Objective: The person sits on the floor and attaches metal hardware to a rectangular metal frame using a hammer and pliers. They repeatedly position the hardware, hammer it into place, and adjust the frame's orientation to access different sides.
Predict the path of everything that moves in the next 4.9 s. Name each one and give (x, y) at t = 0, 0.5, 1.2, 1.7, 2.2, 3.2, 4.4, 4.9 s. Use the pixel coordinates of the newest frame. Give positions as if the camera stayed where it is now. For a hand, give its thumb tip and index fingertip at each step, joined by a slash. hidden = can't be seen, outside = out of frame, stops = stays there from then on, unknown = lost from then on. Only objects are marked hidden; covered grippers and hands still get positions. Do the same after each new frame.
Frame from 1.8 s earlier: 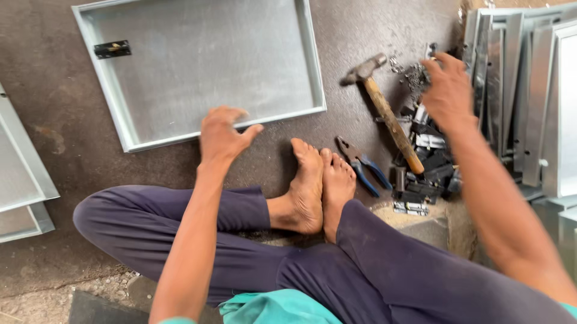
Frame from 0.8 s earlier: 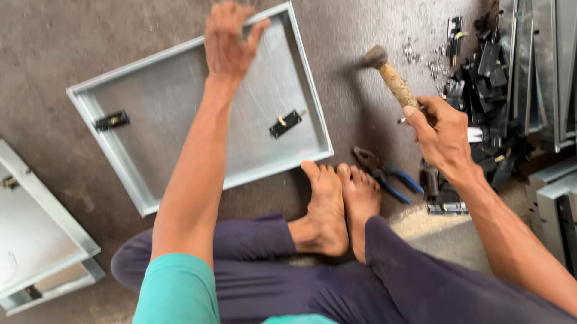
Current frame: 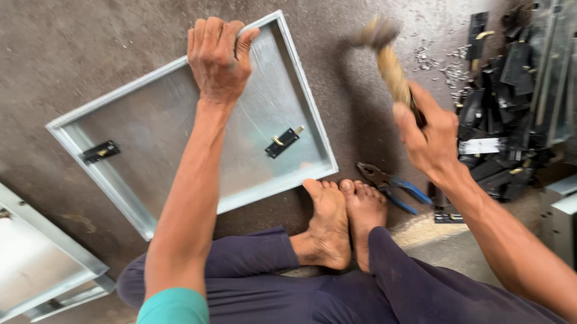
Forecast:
rectangular galvanized metal tray frame: (197, 126) (178, 137) stops
wooden-handled ball-peen hammer: (397, 81) (395, 139) (395, 139) (395, 139) (395, 139) (395, 139) (399, 137) (352, 89)
black latch with brass bolt: (283, 142) (259, 134) (258, 77) (265, 75) (259, 74) (257, 75) hidden (257, 80)
left hand: (254, 35)/(240, 30) (253, 144)/(247, 137) (251, 83)/(248, 71) (263, 84)/(253, 75) (257, 81)/(252, 75) (259, 79)/(253, 78) unknown
right hand: (397, 108)/(400, 86) (413, 81)/(422, 67) (419, 71)/(425, 71) (402, 58)/(403, 59) (397, 40)/(395, 41) (286, 57)/(284, 56) (402, 163)/(420, 152) (346, 135)/(352, 140)

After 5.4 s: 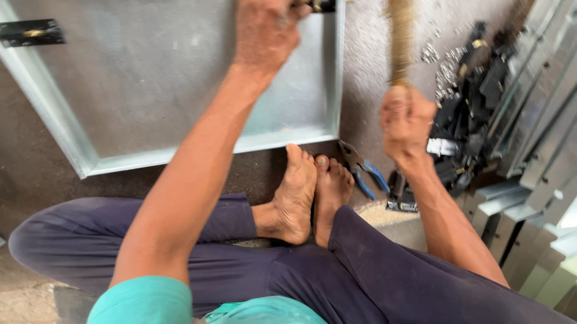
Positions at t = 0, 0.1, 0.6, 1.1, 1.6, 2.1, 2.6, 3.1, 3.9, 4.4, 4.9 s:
wooden-handled ball-peen hammer: (401, 40) (470, 51) (517, 102) (470, 55) (428, 48) (495, 99) (453, 88) (387, 94) (557, 27) (399, 116) (418, 120)
thin steel punch rod: (417, 118) (417, 118) (399, 86) (388, 81) (378, 76) (368, 72) (415, 92) stops
short thick steel cylinder punch: (398, 184) (398, 184) (398, 184) (398, 184) (398, 184) (398, 184) (385, 95) (363, 46) outside (338, 30) (367, 97)
left hand: (304, 8)/(298, 14) (317, 25)/(313, 24) (392, 85)/(396, 76) outside outside (396, 127)/(408, 124) (384, 108)/(390, 97) outside outside (322, 23)/outside (309, 6)/outside
right hand: (402, 89)/(391, 111) (445, 90)/(426, 111) (486, 145)/(460, 161) (454, 114)/(433, 133) (410, 105)/(404, 117) (480, 131)/(460, 151) (452, 130)/(437, 151) (393, 135)/(389, 153) (464, 87)/(435, 101) (409, 151)/(425, 155) (434, 46)/(439, 40)

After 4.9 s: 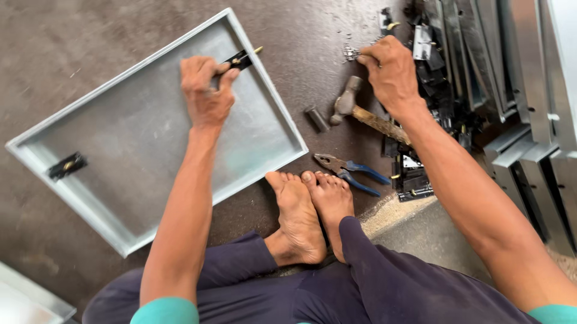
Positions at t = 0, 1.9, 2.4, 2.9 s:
wooden-handled ball-peen hammer: (375, 122) (368, 109) (281, 101) (286, 88)
black latch with brass bolt: (234, 64) (207, 65) stops
left hand: (234, 70)/(223, 68) (181, 76)/(174, 86) unknown
right hand: (360, 55)/(363, 49) (376, 137)/(386, 126) (291, 147)/(304, 156) (294, 140)/(309, 151)

